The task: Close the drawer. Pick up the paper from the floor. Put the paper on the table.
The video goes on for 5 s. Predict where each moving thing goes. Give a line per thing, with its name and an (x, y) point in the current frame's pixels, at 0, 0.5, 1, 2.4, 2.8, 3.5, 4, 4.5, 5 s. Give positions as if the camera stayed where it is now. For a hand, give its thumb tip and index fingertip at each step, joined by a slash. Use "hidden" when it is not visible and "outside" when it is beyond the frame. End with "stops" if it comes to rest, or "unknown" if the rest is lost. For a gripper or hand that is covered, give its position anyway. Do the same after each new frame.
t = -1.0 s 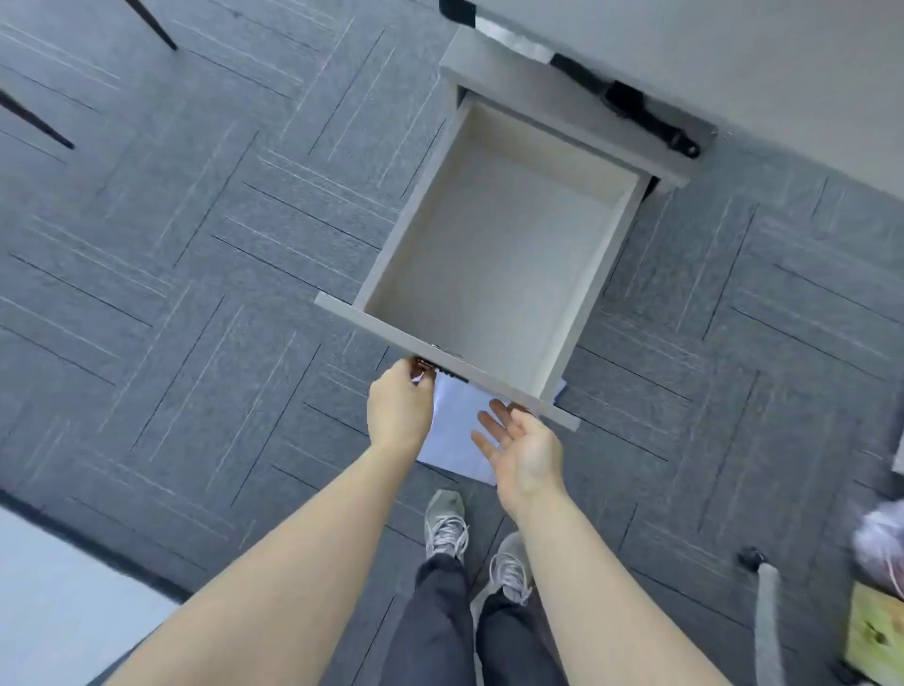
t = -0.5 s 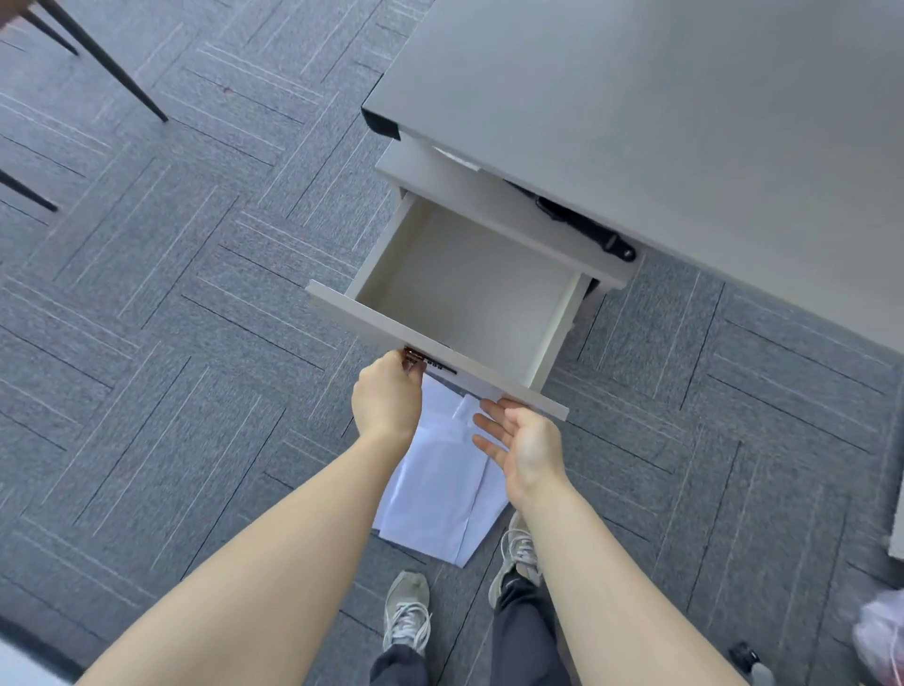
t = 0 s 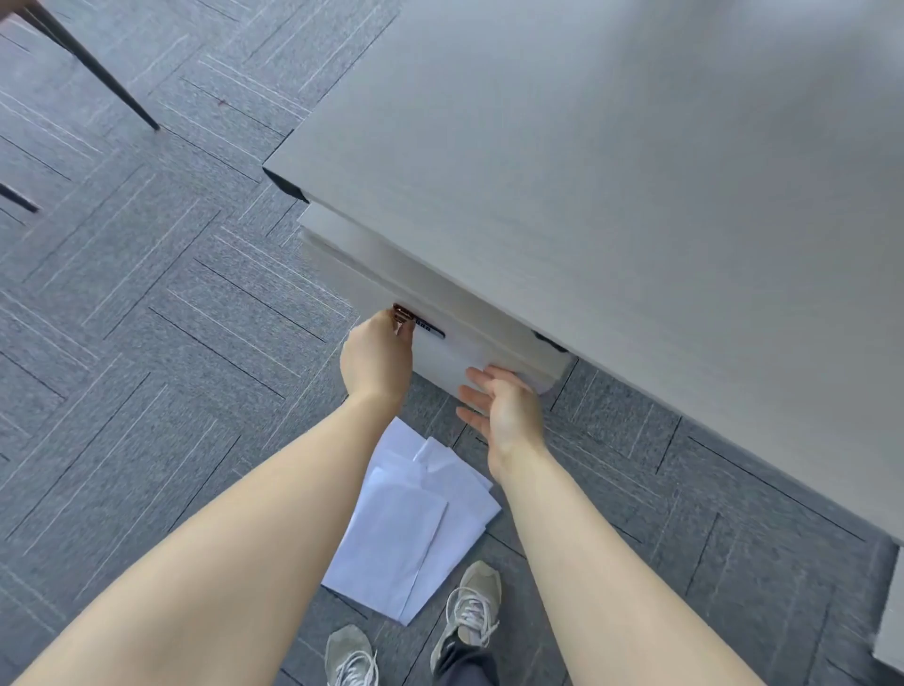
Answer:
stack of white paper sheets: (410, 521) (410, 521) (410, 521) (404, 489) (416, 474) (525, 161) (612, 154) (596, 124) (528, 179)
left hand: (406, 319)/(397, 326) (406, 313)/(394, 320) (400, 313)/(404, 327) (353, 502)/(344, 490) (348, 507)/(353, 497) outside outside outside outside
right hand: (483, 382)/(483, 364) (480, 371)/(482, 361) (482, 374)/(484, 359) (403, 519)/(417, 524) (397, 524)/(411, 512) (318, 381)/(302, 292) outside outside (628, 3)/outside

